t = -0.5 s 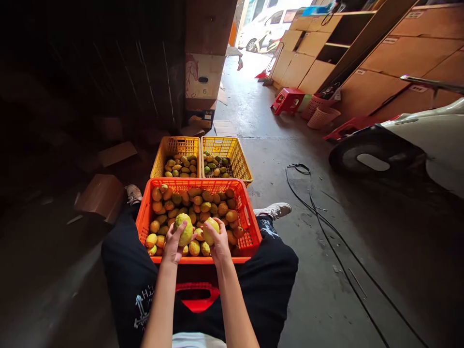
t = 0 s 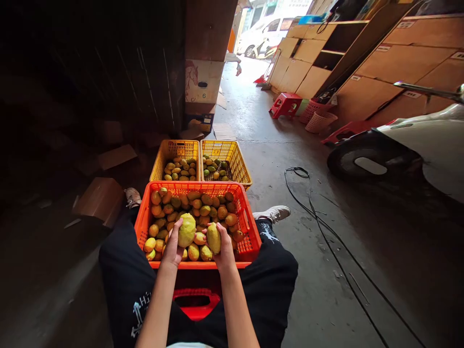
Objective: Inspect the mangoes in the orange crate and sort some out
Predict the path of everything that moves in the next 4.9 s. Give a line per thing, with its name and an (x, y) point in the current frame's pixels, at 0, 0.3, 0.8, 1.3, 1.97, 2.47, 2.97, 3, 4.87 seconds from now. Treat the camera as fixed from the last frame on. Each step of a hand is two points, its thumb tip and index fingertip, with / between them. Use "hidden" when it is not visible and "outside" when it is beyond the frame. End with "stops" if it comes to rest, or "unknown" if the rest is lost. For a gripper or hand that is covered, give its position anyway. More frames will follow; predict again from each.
large yellow-green mango: (186, 230) (177, 226) (172, 228) (179, 235) (174, 234) (180, 233) (182, 239) (182, 240) (187, 241)
smaller yellow mango: (213, 238) (219, 228) (221, 230) (213, 233) (214, 234) (211, 233) (209, 243) (208, 243) (204, 240)
left hand: (184, 217)/(185, 221) (186, 223)/(177, 219) (168, 218)/(171, 219) (179, 224)/(180, 224) (169, 222)/(178, 221) (179, 222)/(180, 223) (176, 230)/(186, 230) (176, 230)/(187, 230) (185, 229)/(187, 232)
right hand: (215, 220)/(209, 225) (218, 216)/(216, 213) (224, 214)/(218, 217) (215, 217)/(210, 218) (218, 221)/(213, 223) (214, 221)/(212, 224) (214, 229)/(208, 235) (212, 230)/(207, 235) (209, 229)/(205, 232)

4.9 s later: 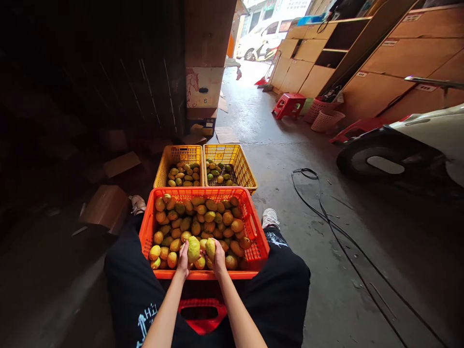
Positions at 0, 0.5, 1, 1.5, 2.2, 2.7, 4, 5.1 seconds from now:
left hand: (190, 237)/(192, 240) (197, 241)/(192, 244) (189, 239)/(193, 242) (196, 239)/(190, 243) (178, 239)/(185, 240) (190, 239)/(190, 243) (197, 243)/(192, 245) (198, 242)/(193, 243)
right hand: (214, 237)/(211, 239) (205, 243)/(211, 242) (210, 240)/(208, 241) (202, 243)/(207, 241) unknown

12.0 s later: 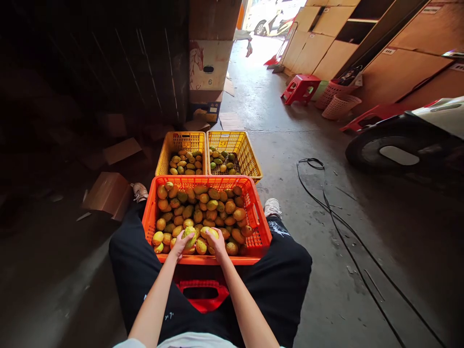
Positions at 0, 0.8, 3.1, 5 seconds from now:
left hand: (196, 232)/(191, 231) (190, 226)/(189, 227) (189, 225)/(189, 230) (179, 223)/(189, 228)

